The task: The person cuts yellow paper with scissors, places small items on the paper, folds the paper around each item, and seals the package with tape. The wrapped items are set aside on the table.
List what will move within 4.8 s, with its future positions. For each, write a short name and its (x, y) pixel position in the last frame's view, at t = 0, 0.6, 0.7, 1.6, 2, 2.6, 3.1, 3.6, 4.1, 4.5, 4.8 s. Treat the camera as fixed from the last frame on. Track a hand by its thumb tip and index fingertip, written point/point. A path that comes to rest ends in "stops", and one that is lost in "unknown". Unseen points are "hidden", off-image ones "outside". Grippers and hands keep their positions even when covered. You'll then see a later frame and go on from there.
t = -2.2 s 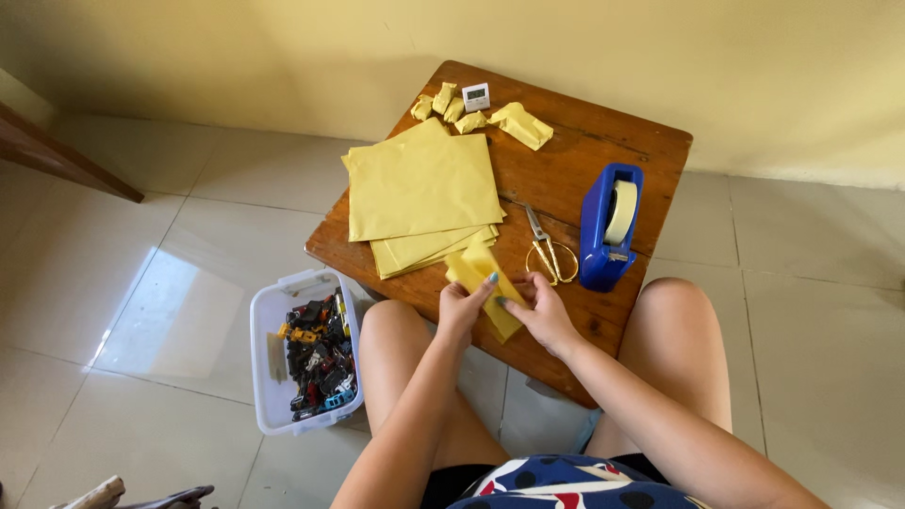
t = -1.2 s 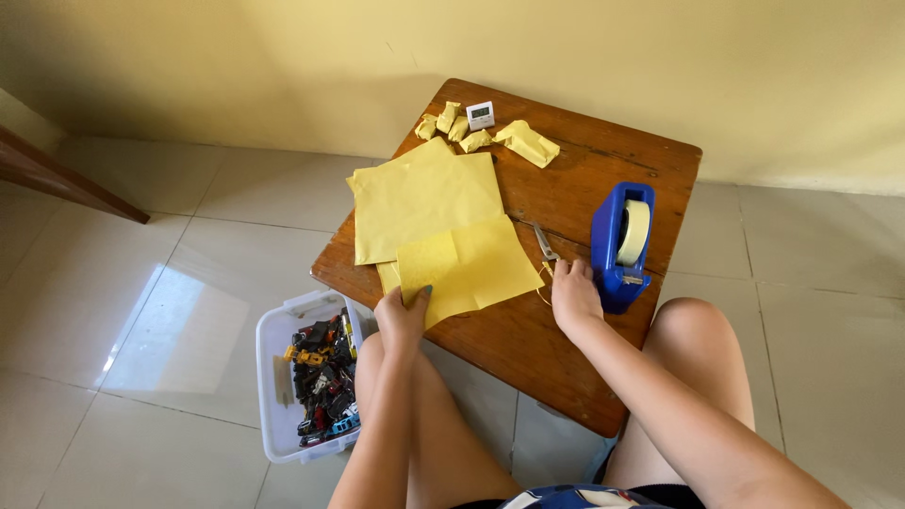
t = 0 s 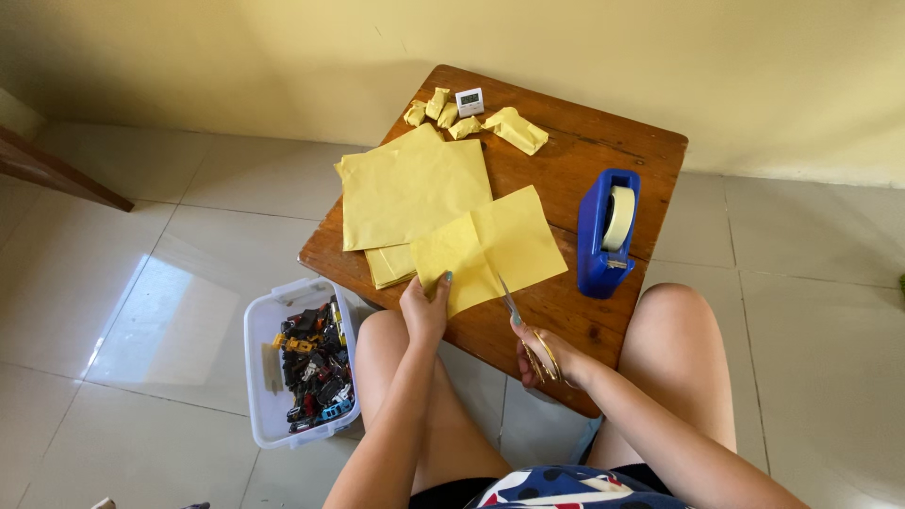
yellow wrapping paper sheet: (485, 253) (496, 256) (495, 256) (497, 261) (506, 267) (504, 268) (497, 279) (496, 282) (492, 283) stops
gold-handled scissors: (526, 331) (520, 322) (520, 322) (518, 316) (518, 309) (522, 310) (529, 304) stops
left hand: (447, 275)/(441, 276) (454, 279)/(447, 278) (454, 279)/(448, 278) (460, 280)/(453, 279) (468, 285)/(464, 283) (469, 286)/(467, 286) (480, 297)/(480, 299) stops
right hand: (519, 317)/(524, 361) (517, 314)/(518, 348) (516, 315)/(520, 347) (517, 311)/(525, 346) (516, 305)/(524, 339) (518, 309)/(528, 340) (530, 296)/(530, 331) (525, 295)/(530, 327) (525, 295)/(533, 329) (524, 294)/(534, 327) (522, 289)/(529, 321)

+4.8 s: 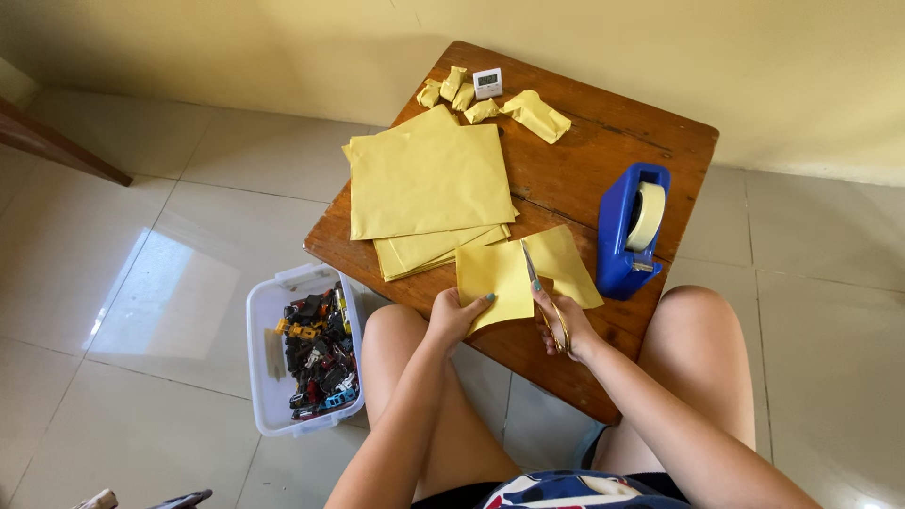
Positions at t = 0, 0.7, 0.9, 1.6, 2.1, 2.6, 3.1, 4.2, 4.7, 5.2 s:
yellow wrapping paper sheet: (496, 280) (478, 271) (468, 264) (487, 276) (439, 261) (388, 272) (388, 284) (529, 310) (533, 319) (526, 310)
gold-handled scissors: (542, 297) (543, 296) (542, 257) (537, 233) (560, 244) stops
black and silver toy car: hidden hidden hidden hidden hidden hidden hidden (511, 299) (531, 304) (527, 302)
left hand: (490, 296)/(488, 299) (470, 284)/(468, 284) (461, 283)/(459, 279) (471, 282)/(472, 281) (408, 276)/(401, 270) (330, 385)/(318, 385) (350, 393)/(347, 392) (507, 320)/(509, 287) (530, 321)/(521, 296) (537, 317)/(509, 305)
right hand: (535, 285)/(539, 318) (527, 290)/(541, 317) (542, 287)/(557, 275) (541, 250)/(549, 240) (452, 263)/(451, 256) (402, 273)/(400, 266) (400, 283)/(398, 277) (552, 305)/(561, 296) (562, 307)/(564, 299) (551, 310)/(562, 306)

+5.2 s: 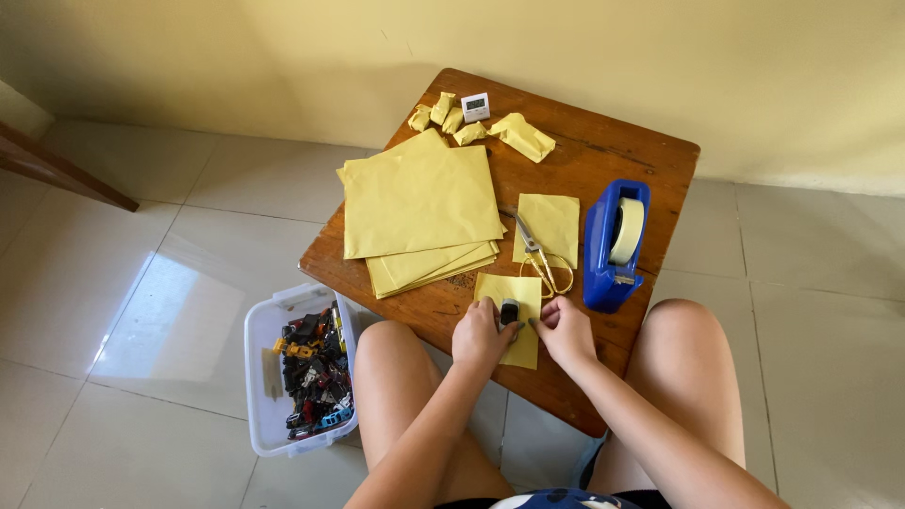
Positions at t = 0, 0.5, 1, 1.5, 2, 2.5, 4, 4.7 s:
left hand: (519, 327)/(493, 317) (486, 318)/(470, 309) (496, 308)/(493, 305) (505, 310)/(503, 298) (512, 325)/(513, 302) (514, 323)/(514, 298) (507, 317)/(501, 294) (510, 335)/(508, 287)
right hand: (534, 320)/(544, 316) (509, 343)/(516, 295) (509, 342)/(515, 293) (513, 345)/(522, 295) (520, 341)/(525, 296) (541, 315)/(548, 312) (518, 336)/(519, 313) (525, 331)/(539, 308)

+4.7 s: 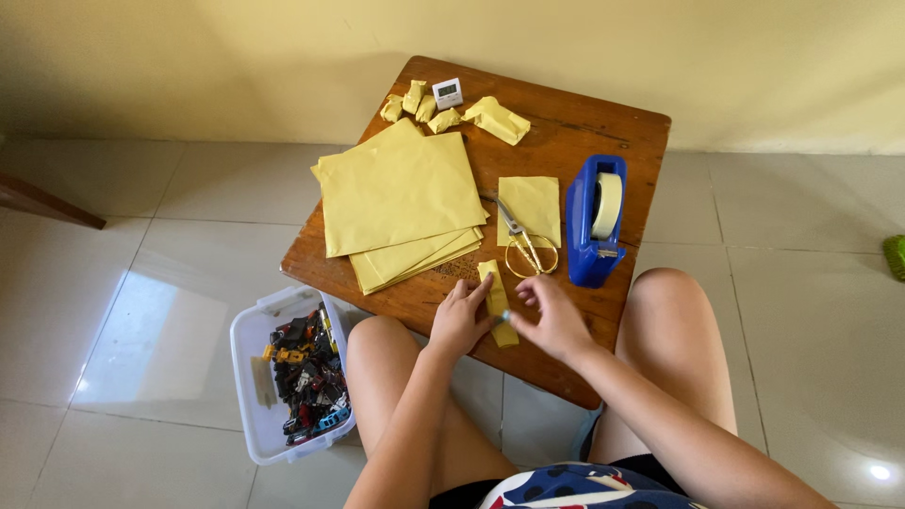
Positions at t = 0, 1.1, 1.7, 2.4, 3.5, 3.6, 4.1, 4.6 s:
strip of clear tape: hidden (602, 254) (603, 259) (516, 295) hidden hidden hidden hidden
right hand: (509, 316)/(521, 292) (603, 265)/(610, 269) (609, 269)/(613, 271) (522, 303)/(516, 286) (501, 308)/(509, 298) (501, 308)/(512, 290) (501, 291)/(512, 283) (493, 293)/(510, 281)

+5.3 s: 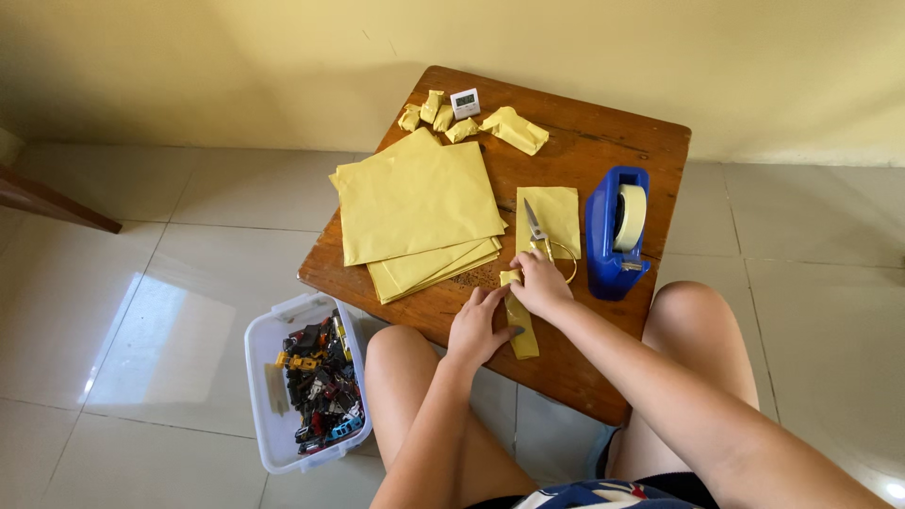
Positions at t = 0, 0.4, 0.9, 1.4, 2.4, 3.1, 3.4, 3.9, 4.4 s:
strip of clear tape: hidden hidden hidden hidden hidden (617, 242) (614, 265) (619, 273) (576, 307)
right hand: (513, 282)/(516, 270) (513, 284)/(511, 276) (516, 282)/(507, 276) (521, 297)/(514, 288) (576, 286)/(580, 280) (622, 248)/(620, 254) (617, 277)/(621, 282) (623, 281)/(627, 284) (583, 314)/(578, 297)

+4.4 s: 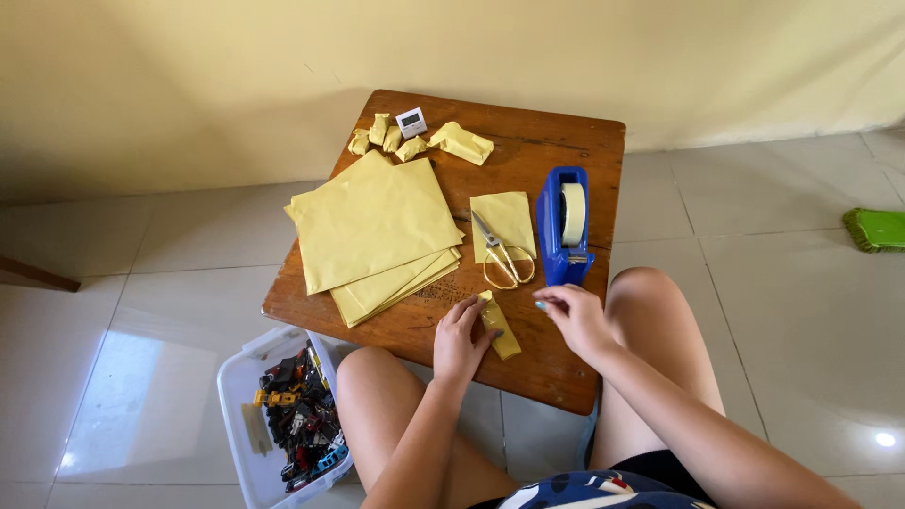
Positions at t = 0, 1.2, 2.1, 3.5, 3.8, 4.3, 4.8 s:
left hand: (497, 331)/(482, 300) (496, 331)/(477, 298) (497, 333)/(480, 299) (503, 345)/(489, 323) (495, 344)/(492, 316) (494, 339)/(486, 316) (482, 333)/(483, 309)
right hand: (545, 308)/(538, 292) (489, 298)/(505, 305) (499, 311)/(507, 305) (505, 306)/(515, 297) (503, 301)/(511, 293) (498, 310)/(497, 304) (490, 341)/(486, 329)

